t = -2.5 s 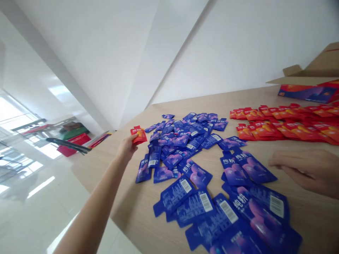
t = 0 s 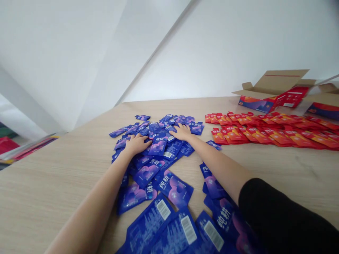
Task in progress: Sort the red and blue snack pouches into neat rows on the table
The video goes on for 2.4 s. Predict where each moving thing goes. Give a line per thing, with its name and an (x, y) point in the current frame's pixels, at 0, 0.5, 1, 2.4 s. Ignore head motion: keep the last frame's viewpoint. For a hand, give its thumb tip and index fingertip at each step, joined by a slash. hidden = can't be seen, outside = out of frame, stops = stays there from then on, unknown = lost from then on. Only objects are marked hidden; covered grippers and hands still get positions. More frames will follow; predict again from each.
right hand: (170, 130)/(174, 126) (171, 130)/(176, 126) (168, 133)/(171, 127) outside

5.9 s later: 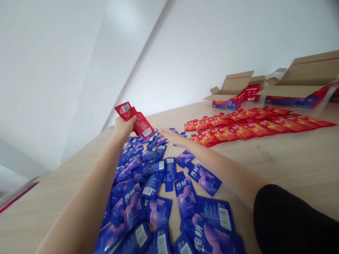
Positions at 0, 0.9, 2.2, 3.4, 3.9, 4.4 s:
red snack pouch: (143, 126) (338, 102) (315, 118) (315, 115) hidden hidden
red snack pouch: (125, 111) (257, 136) (303, 141) (330, 110) hidden hidden
left hand: (136, 118)/(136, 117) (278, 131)/(259, 139) (315, 146)/(299, 150) (247, 150)/(245, 140) (181, 199)/(176, 179) outside/(166, 242)
right hand: (160, 130)/(156, 135) outside/(322, 108) (316, 125)/(298, 119) outside/(326, 108) (299, 136)/(285, 130) (179, 172)/(180, 159)

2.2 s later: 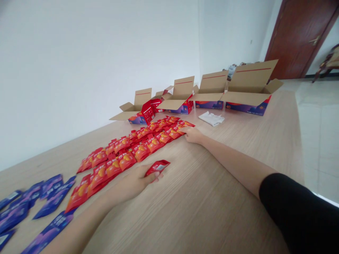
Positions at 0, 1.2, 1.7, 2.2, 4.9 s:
red snack pouch: (157, 168) (189, 121) hidden hidden hidden
left hand: (161, 173)/(157, 179) (115, 201)/(121, 181) outside unknown
right hand: (186, 134)/(178, 131) (193, 121)/(188, 119) (169, 154)/(160, 151) outside outside

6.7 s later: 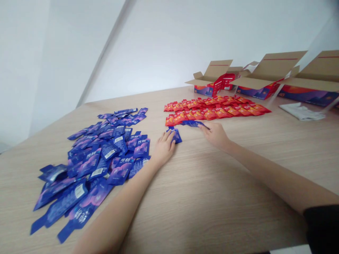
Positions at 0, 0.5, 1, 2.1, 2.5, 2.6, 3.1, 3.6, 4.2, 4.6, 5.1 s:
blue snack pouch: (194, 124) (180, 133) stops
blue snack pouch: (138, 167) (138, 167) (138, 167) (144, 163) (175, 185) (190, 149) (189, 129) (191, 132) stops
blue snack pouch: (87, 207) (87, 207) (87, 207) (87, 207) (87, 207) (87, 207) hidden hidden (169, 185) (195, 157) (202, 127)
left hand: (174, 142)/(175, 133) (172, 147)/(175, 138) (171, 147)/(174, 136) (131, 162)/(138, 164) (178, 167)/(182, 175) (163, 158)/(167, 153) unknown
right hand: (199, 127)/(194, 126) (183, 139)/(178, 135) (185, 144)/(179, 134) (175, 165)/(161, 157) (188, 181)/(173, 185) (204, 150)/(191, 147) (200, 134)/(190, 130) (199, 139)/(191, 132) (174, 197)/(163, 175) (211, 155)/(200, 151) (210, 133)/(200, 128)

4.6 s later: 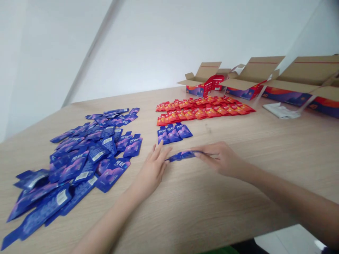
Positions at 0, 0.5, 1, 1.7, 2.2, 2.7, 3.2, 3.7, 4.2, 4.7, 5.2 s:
blue snack pouch: (184, 155) (193, 126) (191, 127) stops
blue snack pouch: (112, 174) (112, 174) (112, 174) (116, 170) (122, 177) (140, 162) (179, 151) (205, 125) (200, 127) stops
blue snack pouch: (133, 147) (133, 147) (133, 147) (135, 144) (133, 145) (147, 156) (185, 145) (212, 122) (205, 125) stops
left hand: (166, 161)/(171, 151) (181, 153)/(185, 141) (181, 150)/(181, 138) (112, 175)/(116, 168) (126, 180)/(119, 172) (140, 163)/(147, 161) (191, 156)/(189, 151) (192, 134)/(193, 124) (195, 142)/(197, 133) (195, 142)/(196, 134) (141, 142)/(143, 135)
right hand: (199, 153)/(188, 149) (201, 132)/(191, 128) (200, 136)/(191, 129) (125, 159)/(126, 149) (137, 151)/(134, 150) (141, 180)/(132, 170) (183, 145)/(181, 132) (205, 118)/(206, 113) (201, 125)/(198, 119) (197, 130)/(193, 124) (199, 134)/(194, 128)

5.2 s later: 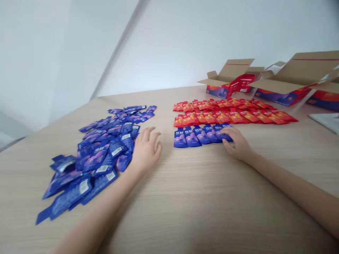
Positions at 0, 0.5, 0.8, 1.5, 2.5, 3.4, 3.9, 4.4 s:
blue snack pouch: hidden (118, 150) (113, 151) (151, 153) (247, 127) (243, 133) (241, 132) (265, 135)
blue snack pouch: (143, 138) (143, 138) (143, 138) (143, 138) (143, 138) (143, 138) (148, 134) (201, 131)
left hand: (159, 143)/(160, 136) (109, 159)/(117, 143) (107, 160)/(115, 148) (145, 145)/(144, 150) (184, 144)/(180, 135) (164, 139)/(159, 130) (152, 142)/(149, 141) (202, 130)/(197, 140)
right hand: (222, 141)/(216, 134) (126, 148)/(117, 144) (113, 158)/(119, 152) (157, 152)/(153, 155) (259, 134)/(246, 125) (254, 143)/(244, 133) (251, 145)/(242, 143) (230, 160)/(229, 141)

